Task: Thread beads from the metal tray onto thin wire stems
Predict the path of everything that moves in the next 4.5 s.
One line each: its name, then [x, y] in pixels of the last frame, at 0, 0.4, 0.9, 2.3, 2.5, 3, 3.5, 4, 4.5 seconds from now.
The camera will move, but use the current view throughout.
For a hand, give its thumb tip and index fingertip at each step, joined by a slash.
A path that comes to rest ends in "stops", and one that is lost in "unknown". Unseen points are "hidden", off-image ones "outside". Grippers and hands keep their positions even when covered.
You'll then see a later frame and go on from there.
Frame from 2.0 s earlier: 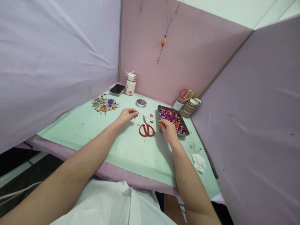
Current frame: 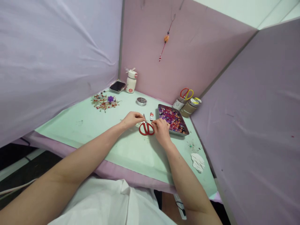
thin green wire strand: [143, 121] [135, 119] [134, 119] [141, 114] stops
small clear bead: [139, 123] [139, 123] [139, 123] [145, 114] [145, 115] [144, 115] [144, 115] [143, 116] [141, 116]
left hand: [146, 120]/[145, 120] [139, 110]/[138, 111] [138, 109]/[137, 110] [141, 113]/[142, 115] [141, 114]/[142, 115] [142, 114]/[142, 115] [143, 114]/[143, 115] [142, 112]/[143, 113] [144, 113]/[141, 118]
right hand: [152, 123]/[151, 125] [148, 124]/[147, 124] [141, 122]/[138, 120] [146, 115]/[147, 113] [146, 115]/[147, 113] [145, 116]/[146, 114] [145, 116]/[145, 114] stops

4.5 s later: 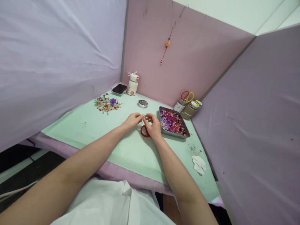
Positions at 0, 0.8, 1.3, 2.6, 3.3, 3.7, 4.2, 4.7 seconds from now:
thin green wire strand: [143, 117] [142, 121] [141, 125] [139, 124] [144, 123] stops
left hand: [146, 115]/[142, 120] [136, 124]/[136, 122] [132, 125]/[136, 121] [137, 124]/[137, 124] [138, 123]/[137, 124] [137, 124]/[136, 124] [136, 124]/[136, 124] [135, 123]/[136, 121]
right hand: [145, 119]/[146, 115] [164, 115]/[161, 115] [163, 116]/[162, 113] [145, 123]/[144, 124] [159, 122]/[159, 128] [162, 118]/[160, 124] [164, 121]/[162, 124] [163, 121]/[161, 124]

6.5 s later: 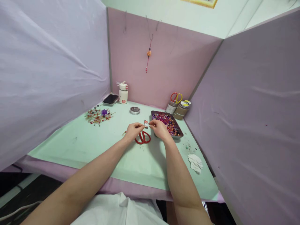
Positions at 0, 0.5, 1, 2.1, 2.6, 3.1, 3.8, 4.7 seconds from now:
small pinkish bead: hidden hidden hidden hidden hidden [156, 111] [146, 124] [146, 124]
right hand: [150, 125]/[148, 125] [147, 125]/[146, 128] [157, 131]/[156, 128] [153, 117]/[154, 117] [154, 117]/[154, 117] [156, 113]/[155, 113] [147, 125]/[147, 124] [147, 125]/[147, 124]

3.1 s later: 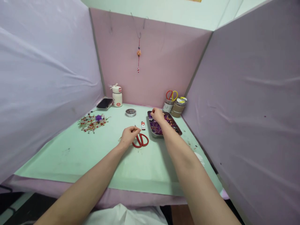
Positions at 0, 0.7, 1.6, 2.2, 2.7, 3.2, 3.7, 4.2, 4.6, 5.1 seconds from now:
small pinkish bead: [152, 112] [142, 127] stops
right hand: [153, 114]/[152, 114] [143, 128]/[143, 127] [143, 128]/[143, 127] [143, 128]/[143, 127] stops

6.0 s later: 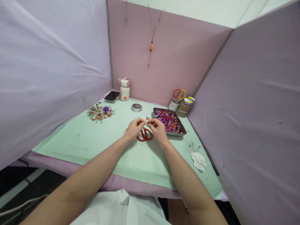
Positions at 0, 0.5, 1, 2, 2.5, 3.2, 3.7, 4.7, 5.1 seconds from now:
thin green wire strand: [145, 122] [146, 123] [147, 123] [141, 127] [136, 130] [138, 128] [139, 126] [139, 129] [139, 129]
left hand: [145, 122]/[145, 124] [147, 122]/[147, 125] [147, 122]/[147, 124] [134, 130]/[135, 129] [131, 130]/[135, 126] [138, 127]/[138, 126] [139, 124]/[141, 124] [139, 127]/[138, 128] [138, 126]/[137, 129]
right hand: [148, 123]/[147, 123] [147, 124]/[147, 124] [149, 123]/[148, 124] [162, 119]/[162, 120] [145, 129]/[144, 129] [143, 126]/[143, 128] stops

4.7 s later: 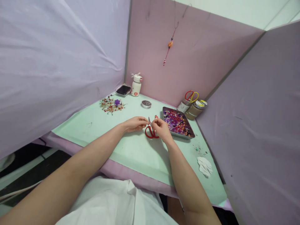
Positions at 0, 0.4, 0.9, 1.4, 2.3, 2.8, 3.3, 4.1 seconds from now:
right hand: [153, 123]/[153, 125] [152, 124]/[152, 125] [151, 122]/[152, 124] [150, 122]/[153, 120] [149, 124]/[147, 125] [151, 122]/[149, 124] [150, 122]/[151, 126] [150, 121]/[152, 123]

